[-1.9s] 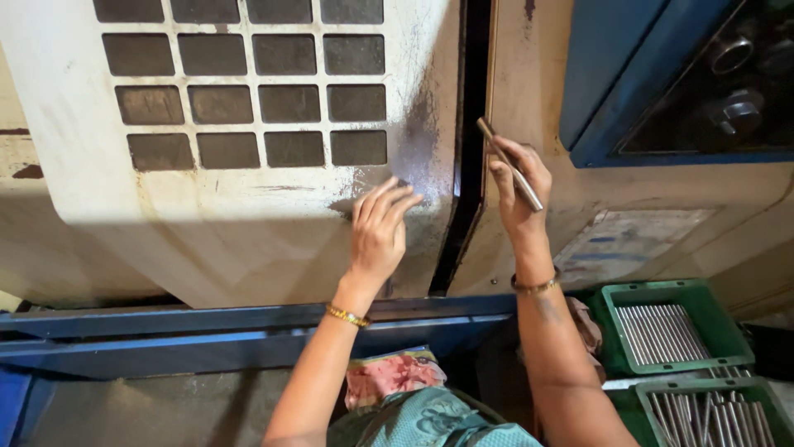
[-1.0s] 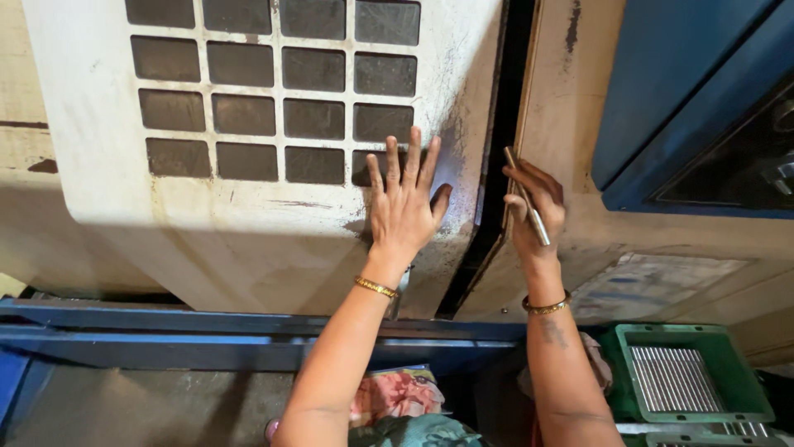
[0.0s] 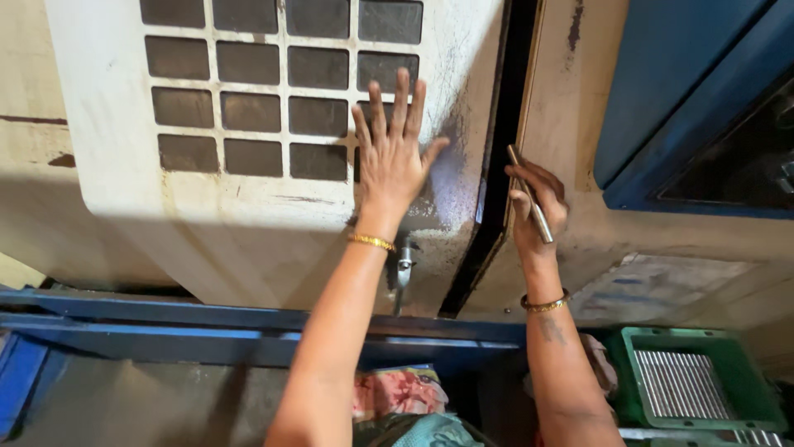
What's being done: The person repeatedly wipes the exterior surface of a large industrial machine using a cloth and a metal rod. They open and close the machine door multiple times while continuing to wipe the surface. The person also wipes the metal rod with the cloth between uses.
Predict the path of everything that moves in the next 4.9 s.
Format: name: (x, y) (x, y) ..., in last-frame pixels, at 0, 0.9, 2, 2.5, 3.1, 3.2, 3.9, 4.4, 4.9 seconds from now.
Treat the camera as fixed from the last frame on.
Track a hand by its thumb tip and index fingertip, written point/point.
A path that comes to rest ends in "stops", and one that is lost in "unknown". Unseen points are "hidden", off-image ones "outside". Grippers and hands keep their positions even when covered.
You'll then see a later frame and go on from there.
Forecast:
white sliding machine door with grid window: (283, 156) (283, 156) (283, 156) (290, 153) (284, 154) (280, 151) (227, 154) (227, 156) (253, 163)
steel rod: (530, 194) (530, 192) (522, 183) (519, 180) (530, 178) (535, 181) (571, 193) (589, 195) (441, 189)
left hand: (450, 140)/(421, 85) (434, 208)/(416, 170) (420, 253)/(425, 219) (407, 254)/(429, 219) (398, 252)/(422, 215) (391, 252)/(415, 215) (332, 254)/(348, 216) (344, 237)/(345, 205) (396, 151)/(383, 108)
right hand: (510, 191)/(518, 166) (512, 187)/(519, 165) (506, 175)/(512, 162) (503, 171)/(510, 158) (514, 168)/(518, 158) (519, 172)/(523, 160) (556, 183)/(556, 173) (599, 194)/(569, 171) (441, 156)/(429, 146)

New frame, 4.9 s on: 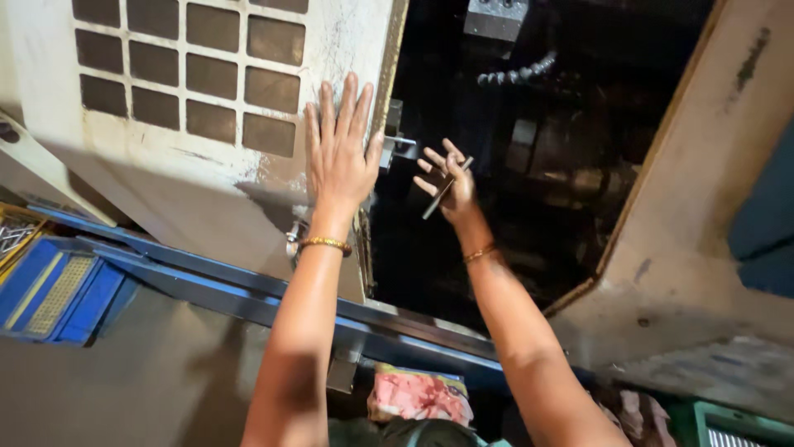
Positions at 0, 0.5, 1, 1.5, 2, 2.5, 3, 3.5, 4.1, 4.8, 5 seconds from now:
white sliding machine door with grid window: (184, 115) (199, 115) (199, 115) (199, 115) (199, 115) (199, 115) (199, 115) (199, 115) (199, 115) (276, 137) (293, 133)
steel rod: (447, 187) (412, 174) (424, 169) (416, 146) (412, 142) (411, 143) (414, 142) (418, 140) (428, 138) stops
steel rod: (399, 140) (405, 142) (439, 149) (427, 159) (411, 159) (411, 160) (411, 160) (413, 158) (456, 220) outside outside
left hand: (381, 133)/(368, 79) (385, 146)/(376, 93) (386, 145)/(378, 90) (387, 143)/(380, 90) (387, 137)/(382, 83) (382, 137)/(376, 86) (385, 139)/(377, 87) (391, 135)/(384, 84) (398, 157)/(395, 120) (337, 239)/(315, 214) (352, 248)/(328, 220)
right hand: (451, 150)/(443, 137) (416, 139)/(406, 128) (474, 140)/(440, 141) (433, 134)/(426, 152) (392, 155)/(429, 136) (389, 155)/(428, 135) (390, 158)/(428, 136) (391, 151)/(434, 126) (457, 214)/(459, 197) outside outside

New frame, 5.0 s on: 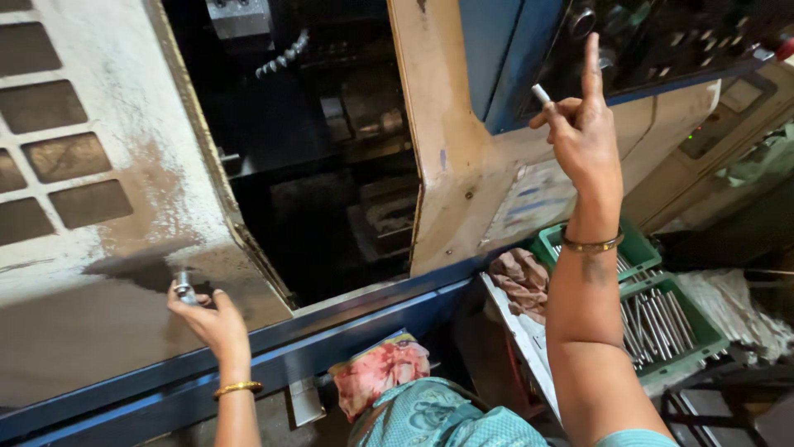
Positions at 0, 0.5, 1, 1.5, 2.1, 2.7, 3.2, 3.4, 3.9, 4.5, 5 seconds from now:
white sliding machine door with grid window: (62, 217) (119, 199) (223, 177) (237, 189) stops
steel rod: (545, 99) (518, 144) (446, 245) (409, 276) (410, 283) (368, 294) (401, 338) (409, 346) (416, 342) (435, 332) (525, 358)
left hand: (218, 295)/(175, 283) (313, 272)/(276, 252) (387, 264)/(354, 232) (418, 304)/(399, 268) (327, 290)/(308, 272) (338, 328)/(324, 308) (406, 350)/(392, 325) (414, 355)/(400, 330) (413, 337)/(412, 331) (427, 334)/(429, 320) (478, 362)/(483, 340)
right hand: (551, 106)/(600, 37) (521, 148)/(515, 121) (463, 265)/(440, 230) (430, 294)/(431, 230) (427, 297)/(410, 247) (374, 306)/(365, 295) (400, 347)/(391, 340) (402, 352)/(397, 345) (413, 349)/(406, 345) (428, 343)/(422, 334) (516, 355)/(521, 355)

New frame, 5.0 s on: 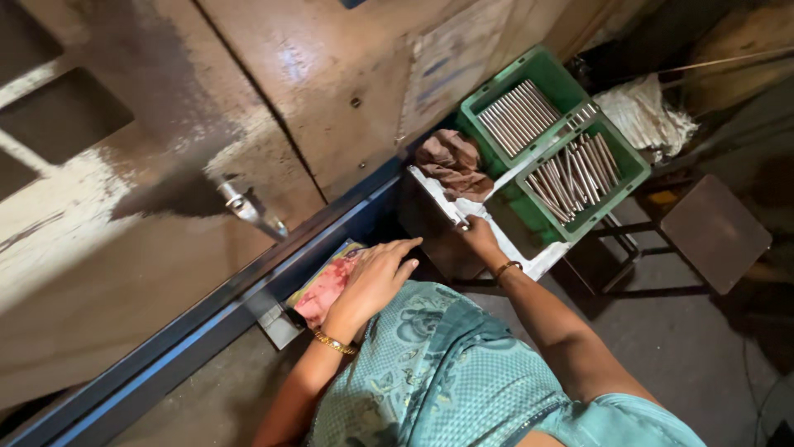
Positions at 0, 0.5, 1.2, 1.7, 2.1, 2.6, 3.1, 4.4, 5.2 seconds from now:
steel rod: (463, 226) (469, 223) (422, 199) (419, 210) (419, 212) (437, 200) (479, 186) (490, 138) hidden
left hand: (414, 264)/(416, 239) (449, 245)/(452, 227) (400, 195)/(411, 193) (401, 188)/(410, 204) (407, 189)/(414, 206) (397, 181)/(408, 194) (460, 207)/(467, 212) (484, 187)/(487, 161) (433, 216)/(424, 197)
right hand: (454, 226)/(459, 224) (480, 221)/(478, 219) (424, 212)/(419, 206) (429, 212)/(421, 214) (429, 213)/(432, 224) (444, 202)/(440, 214) (487, 196)/(477, 194) (492, 137)/(490, 137) (444, 158)/(448, 133)

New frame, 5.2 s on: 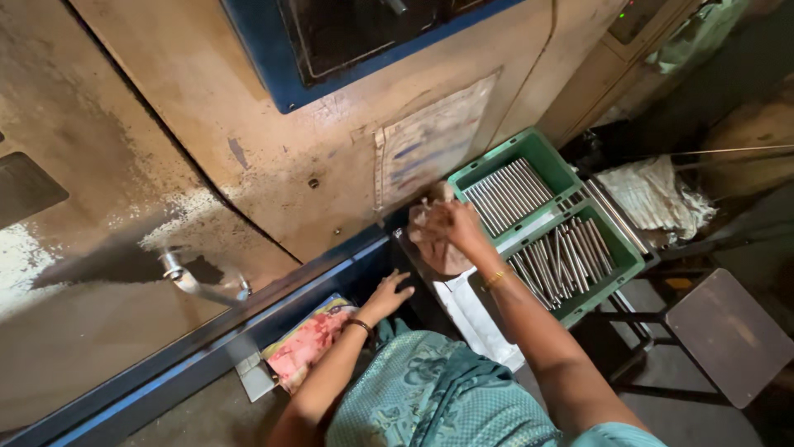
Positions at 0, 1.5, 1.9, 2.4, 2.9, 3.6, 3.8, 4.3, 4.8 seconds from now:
steel rod: hidden hidden (534, 263) (509, 228) (444, 253) (425, 210) (435, 212) (455, 242) (531, 232)
brown wiping cloth: (437, 236) (470, 272) (467, 259) (445, 247) (450, 246) (463, 245) (452, 242) (411, 289) (453, 249)
left hand: (418, 286)/(412, 264) (437, 224)/(474, 235) (431, 215)/(470, 221) (406, 213)/(442, 210) (412, 203)/(425, 207) (442, 221)/(443, 217) (451, 226)/(447, 221) (451, 260)/(449, 249) (459, 237)/(456, 225)
right hand: (432, 229)/(438, 205) (527, 289)/(535, 286) (526, 281)/(531, 282) (533, 251)/(531, 251) (445, 266)/(447, 267) (449, 248)/(449, 239) (457, 252)/(455, 251) (458, 241)/(454, 235) (570, 228)/(564, 223)

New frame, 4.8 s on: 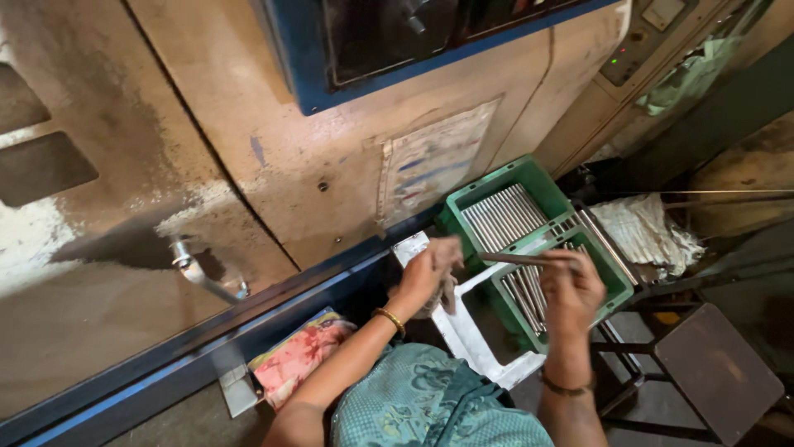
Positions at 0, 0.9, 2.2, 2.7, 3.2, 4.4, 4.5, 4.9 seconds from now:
steel rod: (519, 260) (483, 245) (268, 351) (226, 364) (308, 299) (100, 78) stops
brown wiping cloth: (443, 273) (422, 253) (411, 266) stops
left hand: (449, 262)/(447, 249) (445, 260)/(446, 247) (229, 361)/(243, 339) (172, 399)/(198, 382) (254, 345)/(265, 324) (30, 85)/outside (28, 82)/outside (33, 83)/outside
right hand: (556, 258)/(551, 253) (536, 253)/(519, 247) (311, 339)/(271, 348) (271, 364)/(254, 333) (274, 318)/(268, 311) (52, 91)/(14, 37) stops

